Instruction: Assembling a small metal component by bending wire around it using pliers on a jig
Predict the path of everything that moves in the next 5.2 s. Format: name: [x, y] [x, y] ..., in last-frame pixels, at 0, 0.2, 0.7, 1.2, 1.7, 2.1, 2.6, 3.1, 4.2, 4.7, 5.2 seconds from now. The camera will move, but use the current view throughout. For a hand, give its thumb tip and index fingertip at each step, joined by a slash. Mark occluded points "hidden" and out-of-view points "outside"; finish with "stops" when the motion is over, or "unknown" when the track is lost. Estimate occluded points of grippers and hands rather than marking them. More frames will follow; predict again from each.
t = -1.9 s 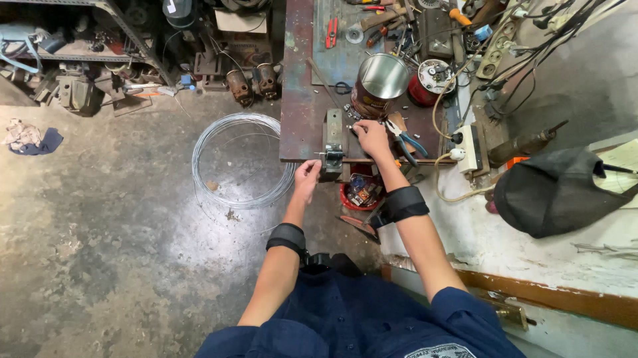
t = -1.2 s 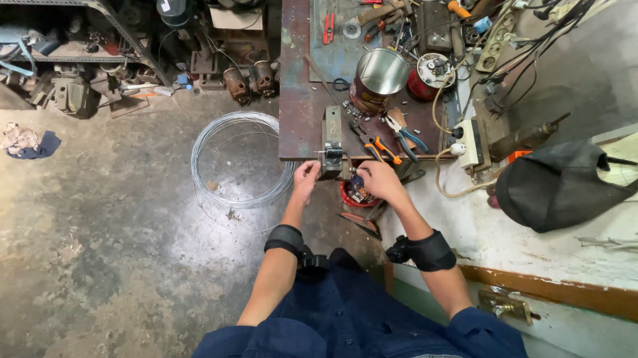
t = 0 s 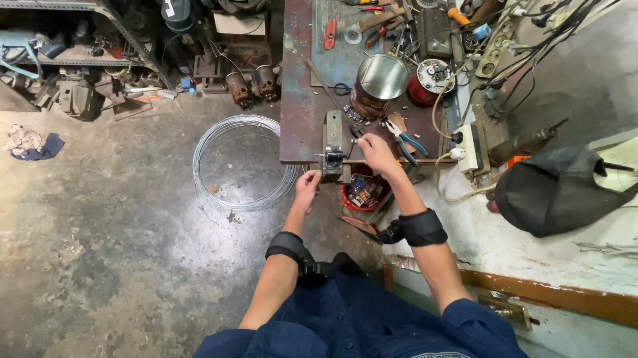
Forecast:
metal crank handle of the jig: [352, 146] [348, 141] [348, 178] [346, 146] [351, 163] [345, 163] [353, 146] [348, 164] [349, 181] [347, 140] [351, 176]
right hand: [359, 140]/[359, 146] [352, 128]/[353, 136] [352, 182]/[353, 186] [348, 134]/[347, 136] [360, 163]/[359, 158] [352, 164]/[352, 164] [363, 141]/[362, 139] [354, 168]/[352, 163] [354, 189]/[355, 184] [352, 131]/[353, 129] [359, 176]/[361, 184]

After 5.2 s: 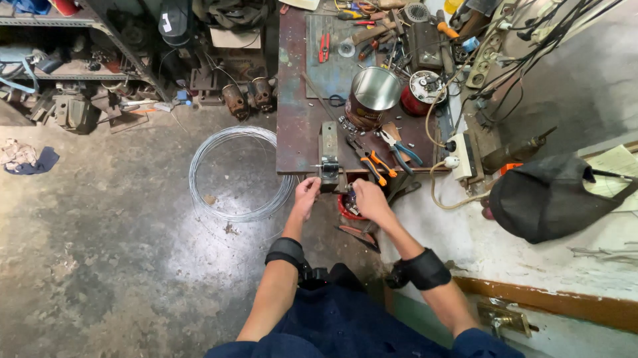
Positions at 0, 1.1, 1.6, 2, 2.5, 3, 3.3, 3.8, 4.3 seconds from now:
metal crank handle of the jig: [347, 183] [350, 168] [340, 164] [346, 181] [344, 141] [343, 182] [348, 159] [344, 164] [344, 181]
right hand: [355, 183]/[358, 191] [357, 160]/[361, 169] [343, 157]/[344, 157] [353, 180]/[355, 187] [348, 128]/[350, 135] [348, 186]/[351, 190] [357, 152]/[356, 153] [343, 164]/[344, 158] [351, 178]/[352, 187]

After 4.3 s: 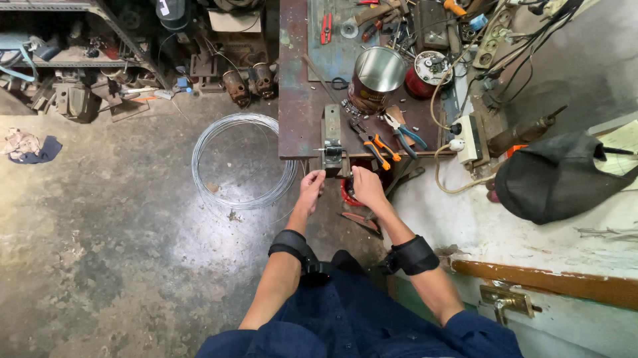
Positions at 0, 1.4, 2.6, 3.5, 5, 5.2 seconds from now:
metal crank handle of the jig: [348, 169] [345, 140] [344, 140] [344, 134] [349, 147] [344, 130]
thin strand of wire: [280, 218] [303, 170] [304, 169] stops
right hand: [354, 166]/[355, 175] [347, 123]/[349, 134] [347, 128]/[348, 135] [348, 120]/[350, 128] [356, 136]/[359, 146] [350, 114]/[352, 127]

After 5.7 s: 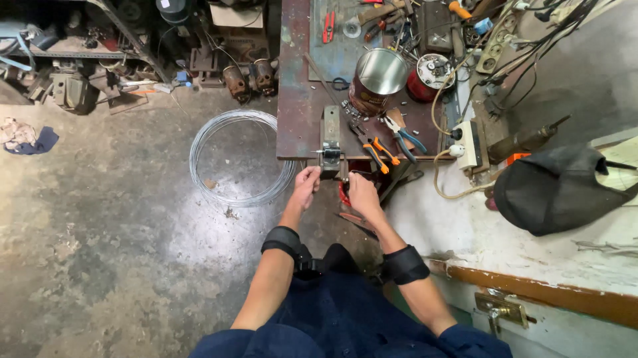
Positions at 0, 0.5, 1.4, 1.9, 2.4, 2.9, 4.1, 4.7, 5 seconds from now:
metal crank handle of the jig: [345, 173] [343, 136] [350, 138] [347, 171] [350, 136] [346, 172] [343, 172] [340, 161] [340, 158]
thin strand of wire: [304, 165] [301, 169] [304, 167] [305, 166] [305, 166] [309, 166] [311, 161] [298, 188] [299, 184]
left hand: [318, 170]/[319, 173] [317, 170]/[318, 174] [318, 170]/[319, 175] [319, 171]/[319, 173] [319, 170]/[319, 175] [319, 168]/[320, 171] [316, 170]/[318, 166] [318, 153]/[317, 150] [316, 151]/[316, 150]
right hand: [350, 174]/[351, 182] [349, 120]/[351, 130] [356, 118]/[359, 128] [351, 176]/[353, 178] [356, 116]/[358, 122] [349, 174]/[350, 178] [346, 170]/[348, 172] [342, 153]/[345, 154] [341, 150]/[345, 151]

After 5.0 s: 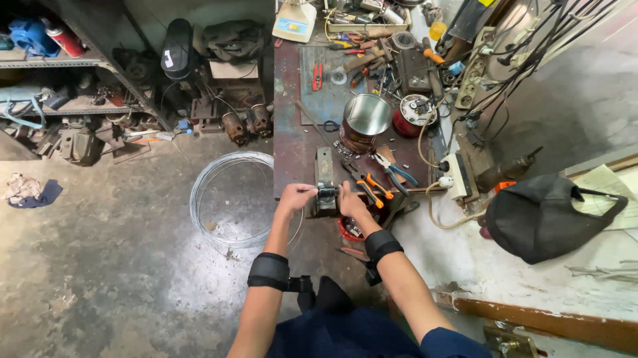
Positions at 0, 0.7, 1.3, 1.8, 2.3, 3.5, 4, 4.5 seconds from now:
metal crank handle of the jig: [339, 196] [339, 199] [338, 193] [335, 169] [342, 205] [338, 197] stops
thin strand of wire: [300, 223] [303, 223] [301, 226] [300, 227] [304, 226] [304, 226] [293, 204] [289, 196]
small metal pin component: [315, 191] [316, 191] [314, 188] [315, 188] [315, 186] [280, 160] [334, 158] [334, 155]
left hand: [316, 190]/[316, 189] [318, 191]/[318, 192] [315, 186]/[313, 189] [315, 185]/[313, 186] [316, 185]/[312, 187] [286, 158]/[276, 153] [341, 156]/[335, 154] [335, 155]/[333, 153]
right hand: [339, 188]/[344, 188] [341, 191]/[344, 191] [338, 188]/[336, 192] [338, 158]/[340, 164] [343, 216]/[348, 214] [340, 214]/[343, 188] stops

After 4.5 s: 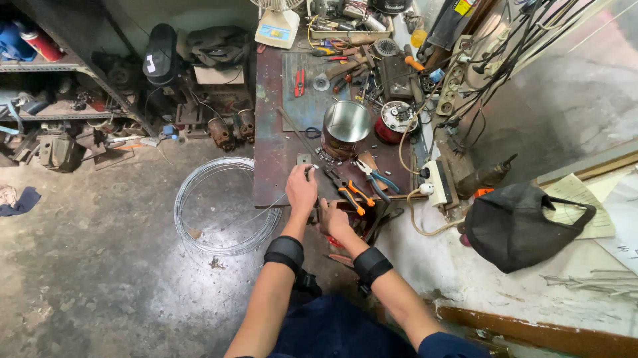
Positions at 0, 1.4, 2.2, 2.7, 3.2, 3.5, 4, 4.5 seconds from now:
orange-handled pliers: [346, 188] [337, 193] [327, 192] [326, 193] [326, 194] [326, 193] [333, 191] [338, 190]
thin strand of wire: [264, 212] [269, 213] [274, 208] [274, 210] [275, 209] [280, 216] [277, 214] [275, 210]
right hand: [317, 228]/[325, 204] [343, 202]/[343, 199] [341, 203]/[335, 196] [341, 202]/[330, 194] [333, 198]/[323, 203] [323, 216]/[323, 208] [337, 206]/[344, 194] [335, 201]/[351, 186]

